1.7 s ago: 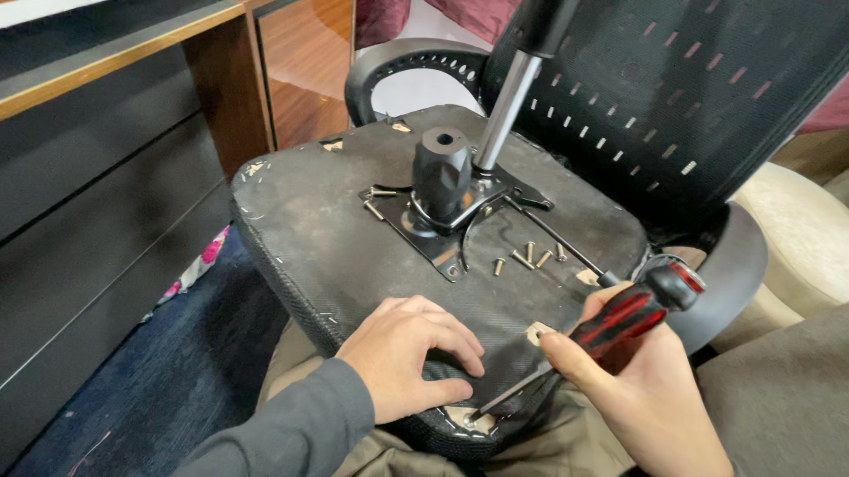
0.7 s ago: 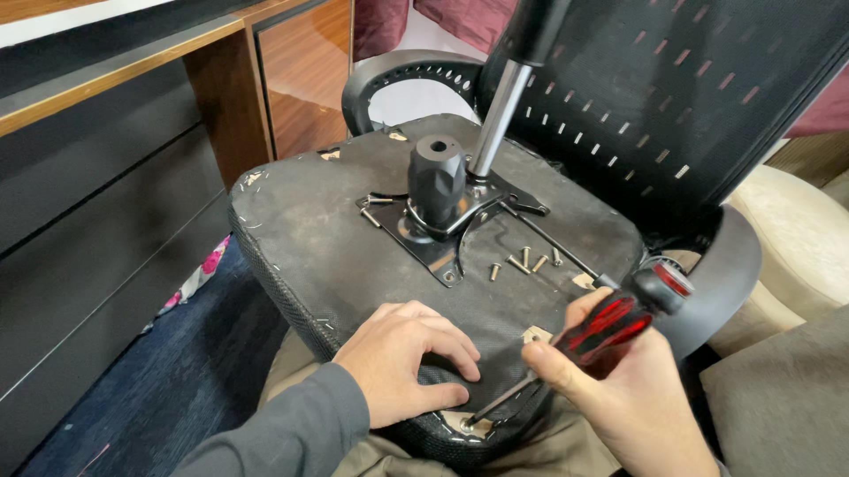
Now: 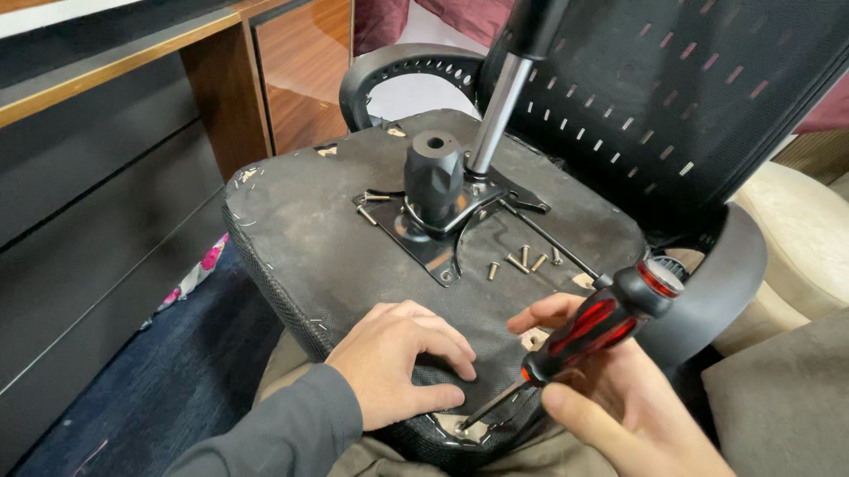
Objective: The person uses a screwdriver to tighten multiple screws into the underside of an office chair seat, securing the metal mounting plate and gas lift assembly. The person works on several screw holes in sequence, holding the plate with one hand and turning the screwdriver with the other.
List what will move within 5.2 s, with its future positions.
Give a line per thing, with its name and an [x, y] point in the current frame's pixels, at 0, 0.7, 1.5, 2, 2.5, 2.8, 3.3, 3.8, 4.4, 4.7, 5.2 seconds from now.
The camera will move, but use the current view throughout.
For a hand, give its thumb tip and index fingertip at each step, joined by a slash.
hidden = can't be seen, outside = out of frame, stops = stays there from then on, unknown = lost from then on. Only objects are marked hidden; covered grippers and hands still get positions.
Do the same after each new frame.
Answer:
red and black screwdriver: [580, 338] [575, 329] [582, 330] [588, 343] [516, 274] [492, 257] [485, 251] [520, 277] [550, 278] [680, 295] [685, 317]
silver screw: [516, 264] [516, 264] [516, 264] [516, 264] [518, 265] [519, 266] [523, 269] [533, 338] stops
left hand: [454, 401]/[459, 381] [454, 396]/[459, 375] [454, 391]/[459, 371] [457, 393]/[462, 372] [529, 345]/[529, 310] [472, 306]/[481, 288] [470, 294]/[481, 283] [498, 316]/[504, 305] [538, 325]/[550, 314] [533, 333]/[540, 307] [514, 351]/[533, 339]
right hand: [554, 397]/[554, 330] [520, 364]/[543, 331] [537, 358]/[539, 336] [540, 374]/[535, 344] [545, 272]/[521, 288] [510, 282]/[522, 254] [533, 272]/[525, 278] [539, 328]/[540, 337] [577, 292]/[552, 270] [682, 271]/[655, 270] [688, 306]/[669, 300]

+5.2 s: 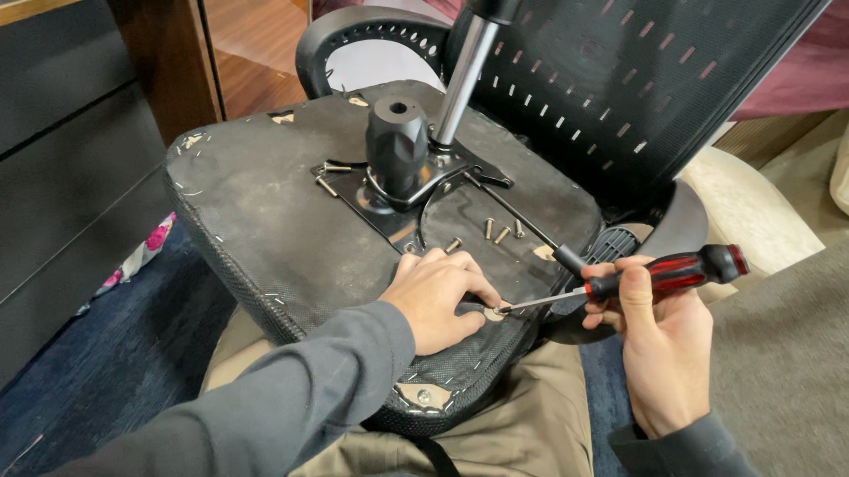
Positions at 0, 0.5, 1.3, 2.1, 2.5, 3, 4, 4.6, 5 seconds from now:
red and black screwdriver: [634, 280] [615, 278] [594, 248] [605, 258] [584, 240] [585, 243] [582, 232] [575, 229] [586, 238]
left hand: [474, 322]/[493, 309] [477, 324]/[493, 311] [482, 311]/[484, 308] [486, 308]/[489, 306] [482, 307]/[488, 304] [484, 307]/[492, 304] stops
right hand: [637, 269]/[620, 264] [596, 295]/[605, 249] [584, 271]/[586, 235] [585, 264]/[597, 223] [563, 265]/[567, 227] [558, 274]/[563, 243] [552, 254]/[564, 224] [570, 253]/[576, 216] [566, 249]/[571, 235]

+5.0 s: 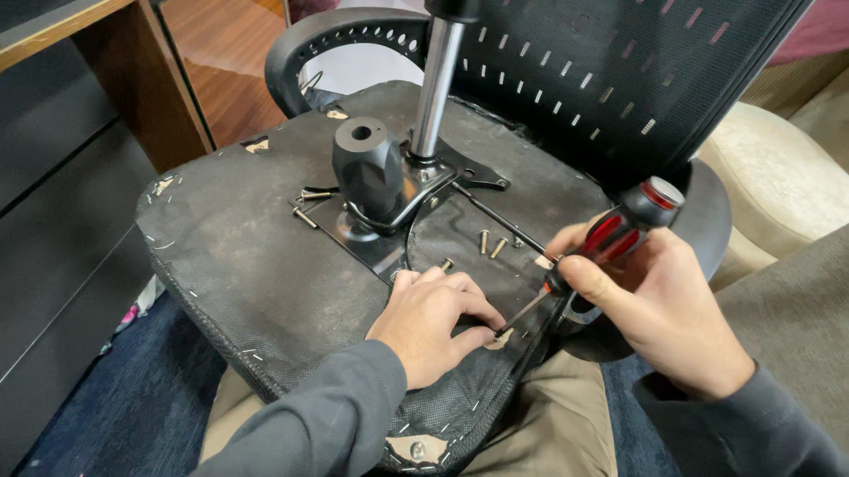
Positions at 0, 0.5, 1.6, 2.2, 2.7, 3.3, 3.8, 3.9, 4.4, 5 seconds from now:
red and black screwdriver: [593, 250] [571, 261] [595, 243] [615, 271] [601, 245] [586, 238] [560, 246] [528, 236] [412, 261] [625, 191]
left hand: [490, 338]/[496, 331] [490, 341]/[497, 332] [492, 338]/[496, 330] [492, 337]/[498, 329] [490, 339]/[498, 333] [490, 337]/[495, 328] [487, 331]/[493, 329] [486, 332]/[492, 330] [482, 330]/[479, 310] [494, 338]/[488, 333]
right hand: [571, 267]/[575, 247] [542, 298]/[561, 255] [601, 265]/[592, 221] [572, 268]/[572, 238] [569, 266]/[580, 233] [582, 268]/[582, 230] [568, 281]/[560, 233] [546, 282]/[537, 236] [427, 288]/[433, 257] [587, 207]/[574, 196]

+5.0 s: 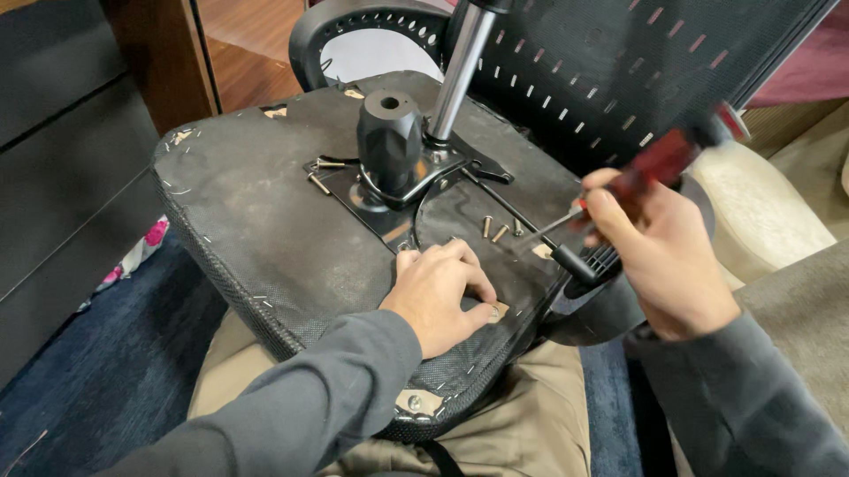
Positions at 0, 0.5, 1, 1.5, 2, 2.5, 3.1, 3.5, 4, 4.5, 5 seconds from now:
red and black screwdriver: [630, 184] [620, 259] [614, 251] [610, 247] [608, 250] [633, 271] [619, 269] [624, 267] [616, 252] [616, 255] [612, 259]
left hand: [494, 315]/[488, 310] [488, 312]/[486, 310] [483, 303]/[488, 303] [483, 299]/[489, 300] [481, 298]/[489, 300] [480, 297]/[488, 299] [486, 307]/[493, 309] [486, 305]/[492, 309] [488, 307]/[494, 308] [482, 293]/[490, 295] [475, 300]/[490, 307]
right hand: [595, 196]/[583, 187] [592, 266]/[582, 257] [582, 261]/[587, 245] [598, 269]/[607, 228] [592, 268]/[615, 244] [630, 271]/[630, 227] [615, 254]/[615, 247] [623, 253]/[617, 256] [595, 250]/[607, 218] [618, 266]/[627, 233] [603, 262]/[621, 237]

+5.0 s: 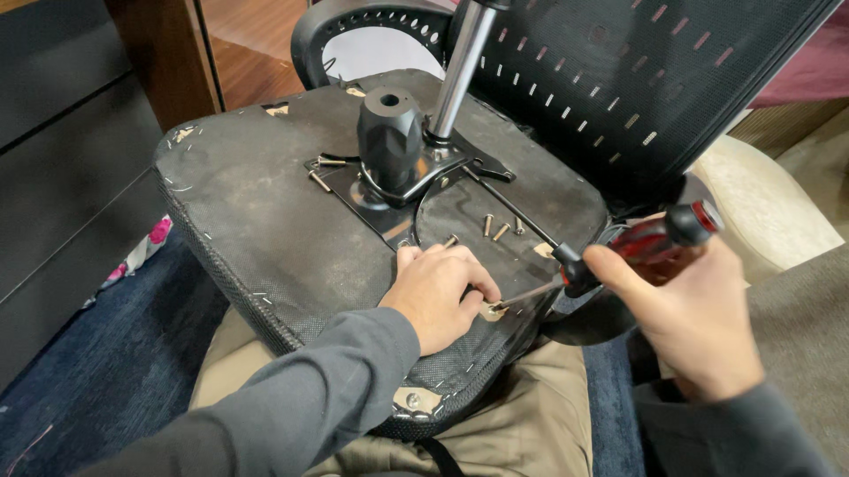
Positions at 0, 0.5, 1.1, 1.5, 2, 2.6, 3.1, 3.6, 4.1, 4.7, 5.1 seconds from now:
red and black screwdriver: [610, 258] [620, 264] [597, 234] [605, 233] [594, 222] [600, 238] [592, 236] [600, 242] [601, 247] [590, 246] [606, 256]
right hand: [601, 261]/[619, 237] [581, 247]/[607, 212] [578, 256]/[592, 230] [581, 246]/[596, 228] [568, 242]/[586, 207] [578, 251]/[589, 208] [568, 255]/[585, 214] [585, 253]/[604, 216] [574, 258]/[589, 229] [563, 275]/[571, 240] [568, 272]/[582, 248]

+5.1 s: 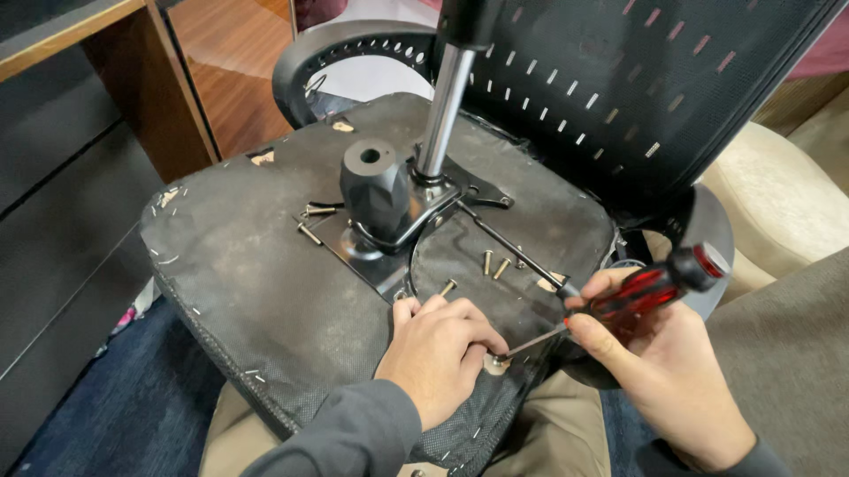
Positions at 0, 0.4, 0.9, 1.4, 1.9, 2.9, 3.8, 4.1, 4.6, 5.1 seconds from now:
red and black screwdriver: [616, 302] [606, 305] [606, 293] [596, 278] [608, 292] [621, 300] [645, 296] [646, 299] [655, 301] [665, 301]
silver screw: [447, 289] [447, 289] [447, 289] [447, 289] [447, 289] [447, 289] [477, 312] [474, 313] [472, 313] [468, 326]
left hand: [479, 347]/[496, 360] [479, 349]/[496, 359] [484, 349]/[501, 359] [484, 355]/[501, 363] [481, 358]/[501, 366] [455, 315]/[440, 288] [474, 318]/[471, 316] [472, 316]/[467, 318] [471, 317]/[465, 317] [466, 330]/[465, 320]
right hand: [575, 322]/[589, 292] [564, 321]/[587, 290] [574, 324]/[580, 281] [574, 312]/[575, 273] [560, 315]/[572, 285] [589, 297]/[603, 298] [623, 280]/[623, 286] [627, 280]/[625, 290] [636, 282]/[640, 291] [644, 283]/[644, 294]

